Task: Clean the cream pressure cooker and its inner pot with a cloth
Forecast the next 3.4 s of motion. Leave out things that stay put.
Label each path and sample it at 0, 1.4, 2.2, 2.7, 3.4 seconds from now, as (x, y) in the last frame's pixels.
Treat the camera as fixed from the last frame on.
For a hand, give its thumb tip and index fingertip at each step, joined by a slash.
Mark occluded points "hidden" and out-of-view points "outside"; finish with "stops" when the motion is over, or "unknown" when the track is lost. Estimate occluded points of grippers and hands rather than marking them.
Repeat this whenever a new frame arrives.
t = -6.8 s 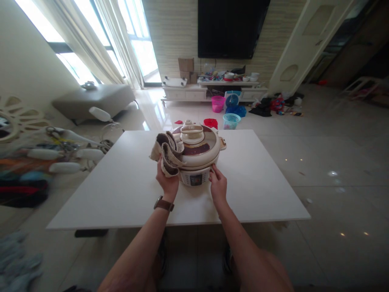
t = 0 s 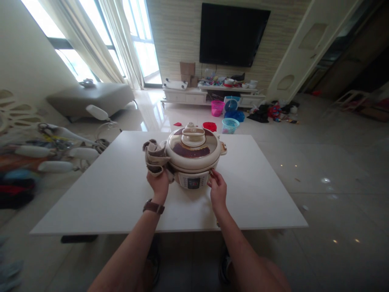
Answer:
beige and brown patterned cloth: (156, 157) (240, 163) hidden hidden (220, 164)
left hand: (166, 166)/(161, 163) (187, 179)/(190, 184) (178, 174)/(177, 175) (179, 173)/(177, 175) (180, 171)/(177, 174)
right hand: (211, 177)/(211, 170) (237, 173)/(241, 167) unknown

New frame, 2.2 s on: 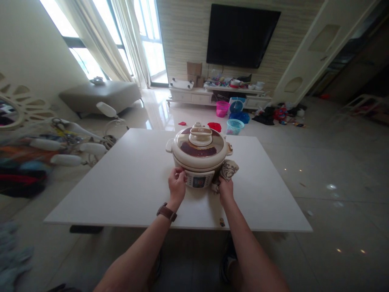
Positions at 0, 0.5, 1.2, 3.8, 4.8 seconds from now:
beige and brown patterned cloth: hidden hidden (226, 164) (220, 169) (219, 152)
left hand: (184, 172)/(183, 173) (184, 171)/(182, 173) (186, 169)/(183, 172) (185, 170)/(183, 173) (174, 174)/(171, 173)

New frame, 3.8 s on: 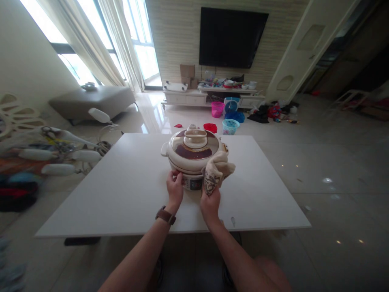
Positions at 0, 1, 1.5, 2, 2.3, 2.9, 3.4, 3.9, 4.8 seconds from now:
beige and brown patterned cloth: (216, 171) (213, 155) (217, 177) (190, 199) (208, 195) (235, 182) (244, 199) (232, 200) (232, 200)
cream pressure cooker body: (193, 174) (193, 174) (193, 174) (193, 174) (193, 174) (193, 174) (193, 174) (193, 174) (145, 170)
round pressure cooker lid: (194, 148) (194, 148) (194, 148) (194, 148) (194, 148) (194, 148) (194, 148) (194, 148) (139, 147)
left hand: (182, 173)/(180, 176) (171, 179)/(168, 177) (163, 179)/(160, 176) (161, 179)/(158, 176) (160, 180)/(157, 176) (163, 185)/(159, 181) (162, 184)/(159, 181) (169, 189)/(167, 186) (137, 174)/(122, 171)
right hand: (205, 183)/(208, 177) (214, 164)/(217, 148) (212, 182)/(212, 176) (197, 190)/(199, 188) (209, 187)/(211, 185) (238, 177)/(238, 173) (260, 184)/(262, 183) (231, 150)/(230, 152) (169, 140)/(171, 136)

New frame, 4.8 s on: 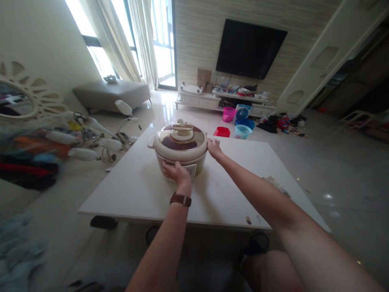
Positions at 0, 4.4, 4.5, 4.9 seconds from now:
beige and brown patterned cloth: (277, 187) (285, 192) (291, 191) (246, 187)
cream pressure cooker body: (181, 161) (176, 152) stops
round pressure cooker lid: (181, 140) (234, 183) (234, 184) (239, 192)
left hand: (177, 163)/(163, 159) (215, 185)/(213, 183) (215, 186)/(213, 184) (221, 191)/(218, 189)
right hand: (206, 136)/(205, 133) (274, 185)/(275, 185) (276, 183)/(278, 182) (234, 195)/(230, 184)

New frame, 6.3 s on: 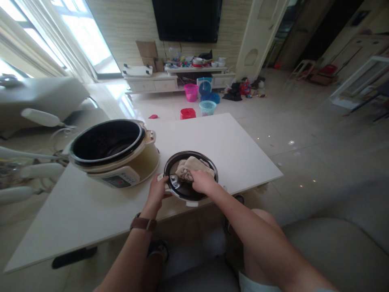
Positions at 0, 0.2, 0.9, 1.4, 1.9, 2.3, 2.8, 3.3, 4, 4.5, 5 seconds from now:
beige and brown patterned cloth: (193, 169) (193, 169) (189, 168) (182, 167) (181, 169) (189, 168) (190, 164) (186, 163) (176, 164) (181, 160) (177, 169)
left hand: (170, 178)/(167, 175) (171, 177)/(168, 174) (167, 179)/(165, 175) (166, 178)/(165, 174) (164, 179)/(164, 176) (167, 178)/(165, 175) (168, 179)/(165, 175) (169, 180)/(166, 176) (170, 178)/(167, 175) (164, 171)/(167, 176) (160, 172)/(166, 177)
right hand: (194, 182)/(189, 174) (193, 183)/(188, 177) (191, 182)/(183, 173) (187, 179)/(178, 172) (186, 182)/(178, 177) (190, 181)/(186, 178) (195, 175)/(187, 170) (191, 174)/(183, 167) (181, 175)/(175, 168) (185, 171)/(179, 164) (183, 178)/(178, 175)

